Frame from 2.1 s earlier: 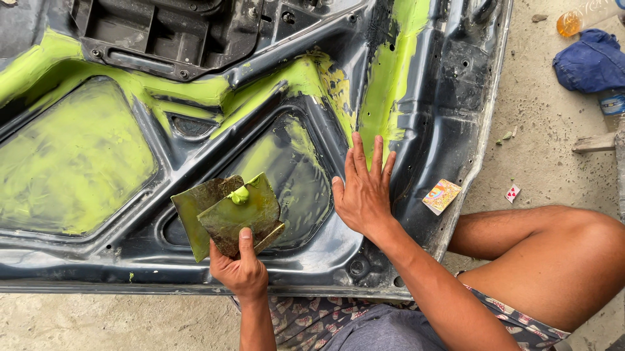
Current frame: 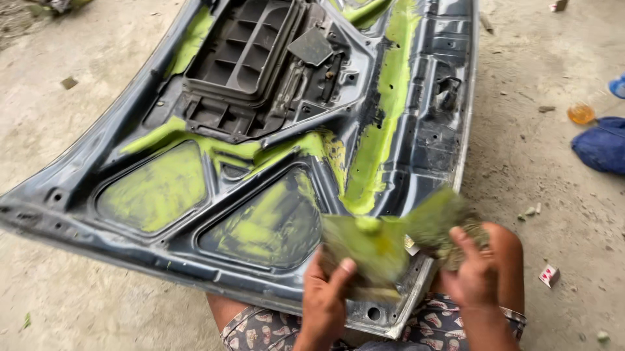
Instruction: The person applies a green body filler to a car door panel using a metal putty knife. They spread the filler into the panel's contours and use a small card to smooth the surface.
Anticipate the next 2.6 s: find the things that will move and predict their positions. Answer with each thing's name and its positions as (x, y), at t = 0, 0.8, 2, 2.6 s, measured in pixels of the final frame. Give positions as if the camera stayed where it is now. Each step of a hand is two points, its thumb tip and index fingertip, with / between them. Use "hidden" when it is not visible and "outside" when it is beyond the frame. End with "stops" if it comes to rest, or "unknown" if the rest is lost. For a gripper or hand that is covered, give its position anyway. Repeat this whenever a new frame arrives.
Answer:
metal putty knife with a blob of green filler: (363, 253) (393, 264) (417, 280) (364, 261)
green-stained flat scraper card: (435, 222) (423, 237) (394, 221) (334, 220)
left hand: (358, 268)/(353, 248) (394, 286)/(388, 249) (400, 292)/(397, 262) (355, 272)/(350, 242)
right hand: (447, 257)/(456, 227) (429, 239)/(429, 228) (428, 234)/(412, 222) (385, 263)/(368, 233)

